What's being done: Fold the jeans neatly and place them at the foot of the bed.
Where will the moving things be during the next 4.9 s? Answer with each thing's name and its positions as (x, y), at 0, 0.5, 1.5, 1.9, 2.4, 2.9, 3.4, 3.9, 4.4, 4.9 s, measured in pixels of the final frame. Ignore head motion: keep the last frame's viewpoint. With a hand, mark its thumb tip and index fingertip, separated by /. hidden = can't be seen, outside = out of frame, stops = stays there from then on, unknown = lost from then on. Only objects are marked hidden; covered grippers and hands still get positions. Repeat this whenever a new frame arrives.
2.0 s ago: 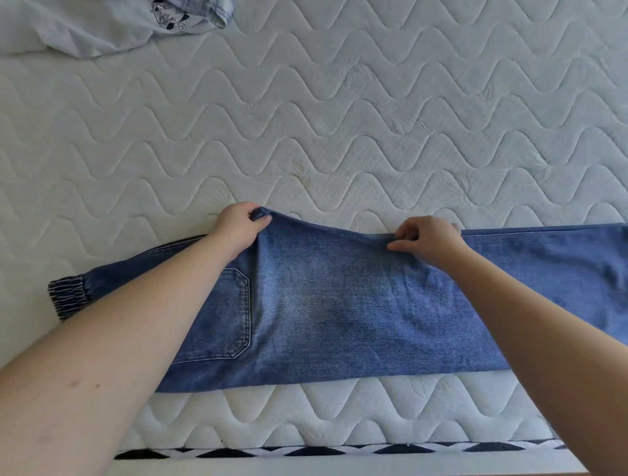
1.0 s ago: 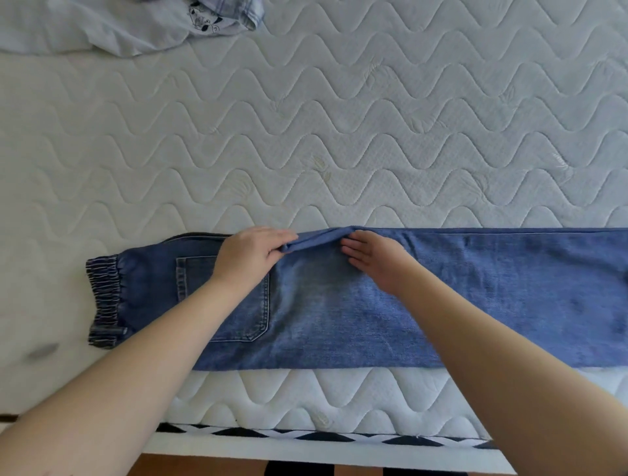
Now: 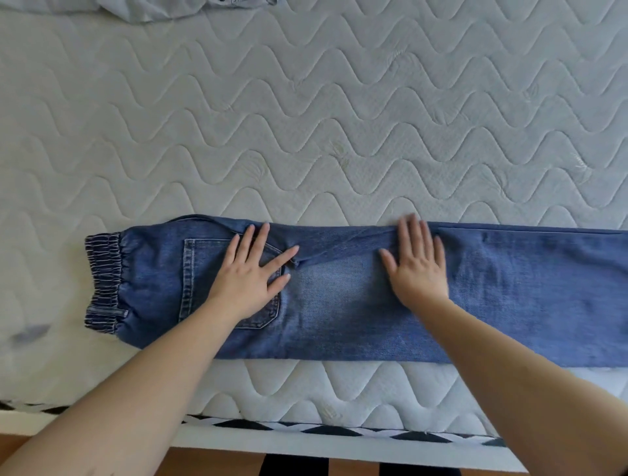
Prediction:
blue denim jeans: (378, 294) (390, 283) (382, 277) (388, 289) (388, 289) (388, 289) (377, 276) (420, 279) (484, 320) (335, 298)
left hand: (287, 272)/(291, 239) (292, 230)/(292, 226) (191, 245)/(209, 219) (200, 256)/(200, 226) (232, 250)/(227, 228) (423, 267)/(427, 237) (511, 306)/(527, 265) (518, 305)/(528, 268) (452, 243)/(461, 223) (294, 268)/(290, 236)
right hand: (383, 250)/(404, 220) (323, 238)/(328, 205) (318, 255)/(288, 227) (311, 269)/(312, 233) (365, 261)/(371, 232) (497, 283)/(510, 257) outside outside (583, 256)/(585, 211) (374, 256)/(366, 216)

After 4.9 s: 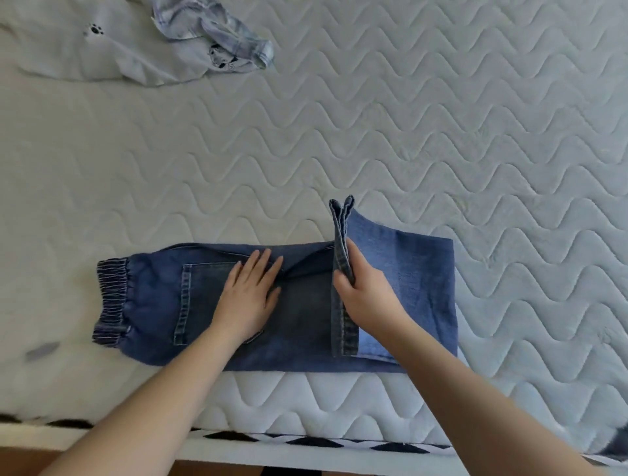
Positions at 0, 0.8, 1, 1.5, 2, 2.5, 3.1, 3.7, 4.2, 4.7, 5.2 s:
blue denim jeans: (309, 309) (357, 302) (350, 302) (329, 302) (318, 306) stops
left hand: (277, 285)/(275, 258) (276, 269)/(276, 274) (286, 270)/(276, 281) (286, 295)/(278, 301) (283, 290)/(272, 260) (433, 264)/(450, 252) (428, 262)/(434, 229) (320, 336)/(316, 303) (257, 333)/(256, 308) (167, 318)/(160, 292) (125, 296)/(124, 299)
right hand: (340, 271)/(333, 238) (282, 312)/(292, 271) (275, 326)/(285, 281) (349, 333)/(347, 301) (387, 333)/(397, 299) (431, 307)/(444, 281) (447, 376)/(449, 343) (377, 358)/(374, 325) (299, 288)/(290, 266) (283, 278)/(276, 270) (282, 276)/(276, 273)

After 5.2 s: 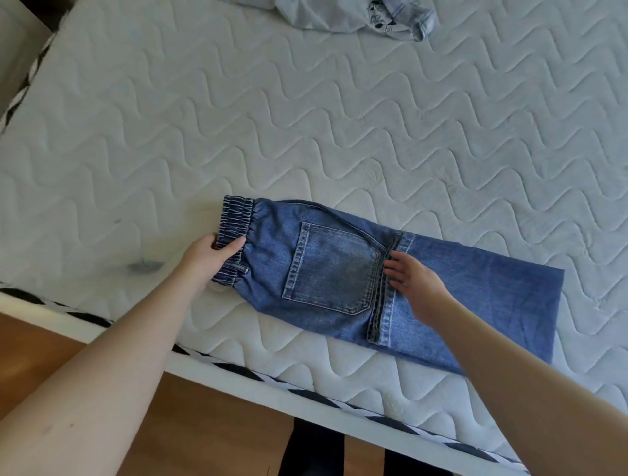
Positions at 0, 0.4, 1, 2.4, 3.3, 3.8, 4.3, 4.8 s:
blue denim jeans: (391, 299) (388, 294) (429, 325) (459, 314) (464, 315) (488, 313) stops
left hand: (245, 238)/(236, 240) (271, 270)/(271, 247) (478, 313)/(487, 262) (467, 258)/(452, 247) (459, 263)/(447, 260) (474, 275)/(472, 262) (451, 287)/(464, 261) (455, 330)/(455, 297)
right hand: (400, 261)/(388, 256) (417, 247)/(393, 248) (492, 270)/(449, 264) (545, 328)/(531, 313) (531, 307)/(544, 297) (488, 299)/(497, 274) (493, 312)/(511, 285) (483, 334)/(496, 306)

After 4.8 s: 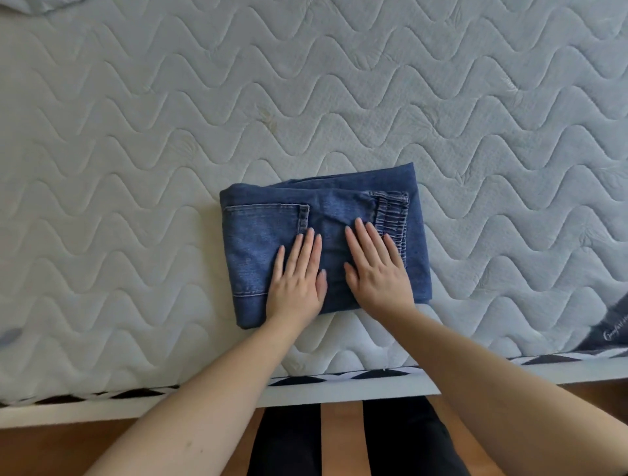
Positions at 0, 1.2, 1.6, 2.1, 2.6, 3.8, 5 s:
blue denim jeans: (329, 243) (325, 249) (323, 249) (330, 337) hidden hidden hidden
left hand: (321, 270)/(312, 237) (252, 243)/(242, 231) (259, 258)/(232, 234) (200, 327)/(166, 251) unknown
right hand: (350, 262)/(354, 229) (367, 241)/(397, 217) (369, 237)/(393, 213) (431, 310)/(479, 269) unknown

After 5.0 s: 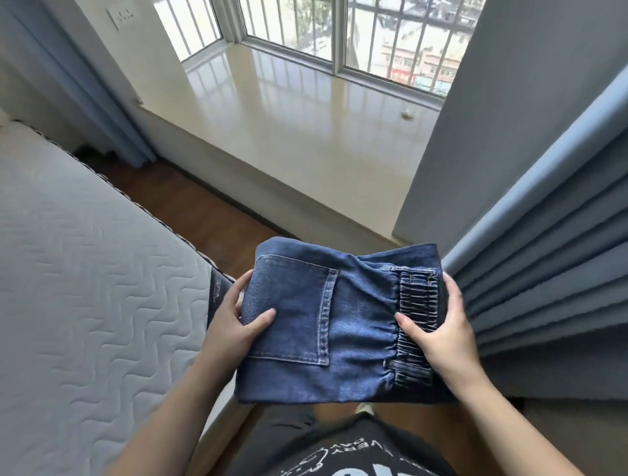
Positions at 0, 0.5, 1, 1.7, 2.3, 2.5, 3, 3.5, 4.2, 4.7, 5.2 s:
blue denim jeans: (345, 324) (285, 247) (242, 196) (185, 155) (113, 141) (99, 139) (59, 138) (44, 177) (56, 209) (92, 238) (99, 246)
left hand: (275, 313)/(256, 272) (223, 258)/(202, 235) (192, 208)/(166, 196) (144, 171)/(115, 174) (74, 160)/(46, 165) (64, 158)/(35, 167) (40, 157)/(13, 170) (59, 190)/(46, 210) (96, 207)/(102, 216) (123, 220)/(133, 225) (132, 231)/(150, 236)
right hand: (394, 320)/(436, 276) (319, 226)/(336, 185) (267, 174)/(273, 142) (198, 131)/(195, 109) (120, 117)/(113, 96) (102, 116)/(93, 96) (51, 120)/(33, 113) (22, 171)/outside (27, 216)/outside (61, 252)/(44, 273) (74, 271)/(51, 298)

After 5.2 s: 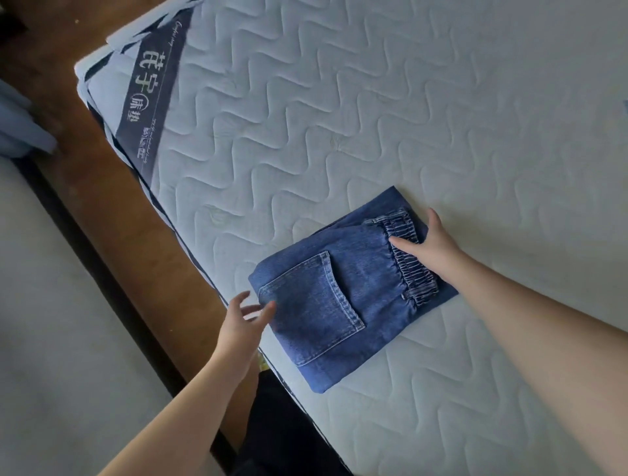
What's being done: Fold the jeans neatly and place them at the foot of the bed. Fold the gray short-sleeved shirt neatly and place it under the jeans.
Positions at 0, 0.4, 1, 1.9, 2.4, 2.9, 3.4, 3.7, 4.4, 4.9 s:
blue denim jeans: (351, 290) (356, 282) (362, 276) (362, 276) (362, 276) (362, 276) (362, 276) (362, 276) (362, 276) hidden
left hand: (274, 298)/(252, 290) (275, 289)/(260, 278) (294, 293)/(280, 266) (352, 348)/(338, 317) (313, 360)/(310, 324) (303, 391)/(311, 351) outside outside outside outside
right hand: (388, 239)/(426, 208) (391, 236)/(399, 223) (326, 271)/(317, 245) (357, 330)/(357, 298) (394, 306)/(400, 275) (380, 367)/(388, 342) outside outside outside outside

